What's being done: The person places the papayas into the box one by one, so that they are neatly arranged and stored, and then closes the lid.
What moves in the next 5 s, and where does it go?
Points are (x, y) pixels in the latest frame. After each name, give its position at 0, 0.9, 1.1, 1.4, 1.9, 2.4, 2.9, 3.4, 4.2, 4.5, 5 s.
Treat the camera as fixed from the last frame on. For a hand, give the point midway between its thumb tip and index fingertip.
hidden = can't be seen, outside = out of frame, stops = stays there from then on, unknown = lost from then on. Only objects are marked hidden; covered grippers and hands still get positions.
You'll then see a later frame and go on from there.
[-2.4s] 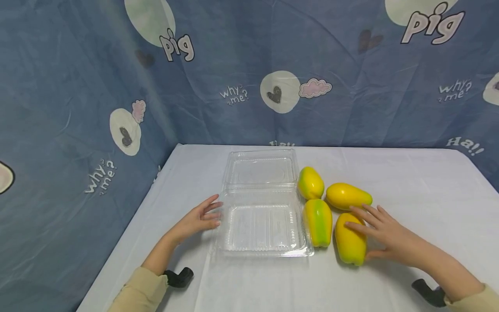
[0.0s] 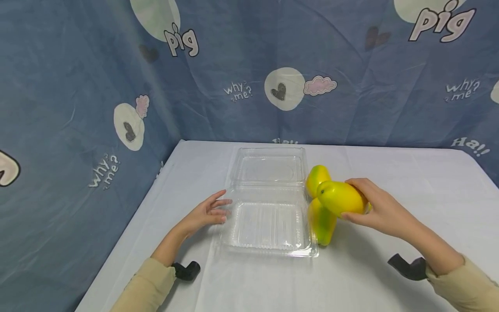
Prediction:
yellow papaya: (342, 198) (311, 176) (302, 174) (290, 173) (266, 175) (250, 187) (244, 194) (243, 201) (247, 205) (252, 210) (254, 206)
right hand: (334, 198) (304, 175) (296, 174) (284, 171) (260, 174) (245, 187) (239, 195) (237, 201) (238, 201) (241, 192) (273, 175)

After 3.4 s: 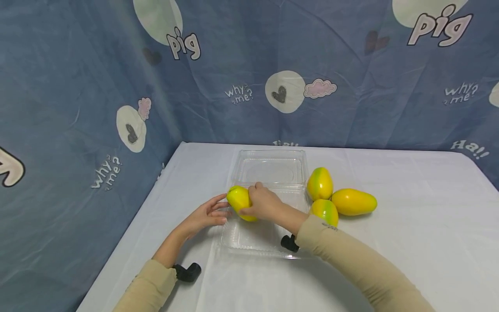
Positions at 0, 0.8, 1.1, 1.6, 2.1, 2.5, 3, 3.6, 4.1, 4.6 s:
yellow papaya: (243, 203) (247, 207) (252, 211) stops
yellow papaya with green stripe: (324, 214) (324, 214) (324, 214) (324, 214) (324, 214) (326, 221) (330, 220) (338, 223) (339, 219) (342, 215)
right hand: (238, 202) (238, 202) (241, 193) (274, 177) (305, 211) (308, 220) (317, 225) (327, 226) (330, 222) (334, 219)

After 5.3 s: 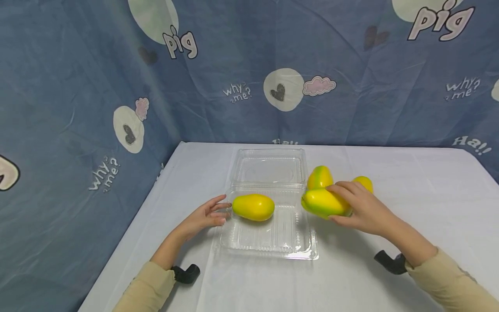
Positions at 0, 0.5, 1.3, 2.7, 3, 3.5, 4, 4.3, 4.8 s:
yellow papaya with green stripe: (326, 203) (304, 196) (282, 202) (285, 204) stops
right hand: (321, 203) (298, 195) (276, 200) (278, 200) (279, 200) (294, 177) (305, 174) (309, 174) (312, 175)

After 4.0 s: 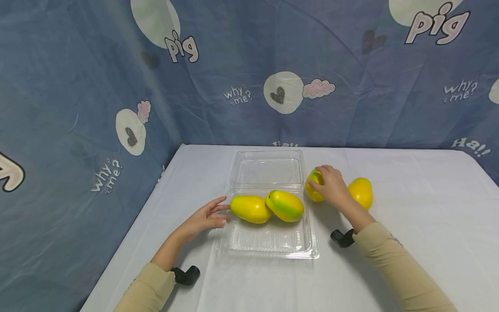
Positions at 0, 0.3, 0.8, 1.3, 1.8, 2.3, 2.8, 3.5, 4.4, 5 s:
yellow papaya: (316, 185) (318, 184) (319, 185) (320, 181) (318, 179) (301, 192) (277, 213) (255, 230) (250, 234) (248, 235)
right hand: (305, 175) (309, 176) (312, 176) (313, 176) (311, 176) (293, 195) (270, 218) (249, 235) stops

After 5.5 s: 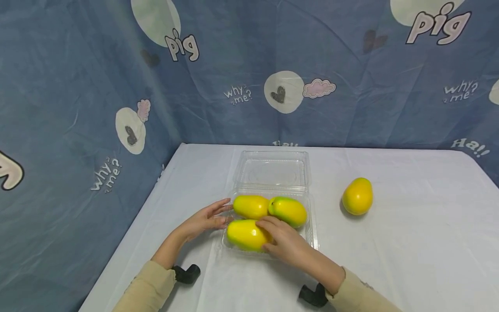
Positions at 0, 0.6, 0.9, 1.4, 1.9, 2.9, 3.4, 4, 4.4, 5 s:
yellow papaya: (357, 197) (357, 197) (357, 197) (357, 197) (357, 197) (352, 198) (350, 199) (331, 203) (312, 215) (289, 237)
right hand: (252, 233) (260, 228) (263, 228) (299, 200) (339, 179) (345, 193) (342, 194) (325, 200) (305, 215) (283, 240)

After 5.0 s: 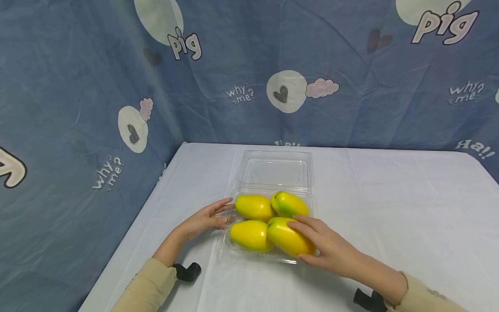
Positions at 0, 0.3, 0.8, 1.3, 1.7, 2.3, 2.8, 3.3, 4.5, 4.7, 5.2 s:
left hand: (224, 208) (224, 208) (225, 208) (225, 208) (225, 207) (220, 189) (226, 166) (232, 171) (230, 168) (227, 165) (222, 163)
right hand: (284, 240) (282, 238) (281, 238) (279, 236) (281, 234) (289, 214) (310, 172) (307, 176) (307, 168) (307, 164) (311, 162)

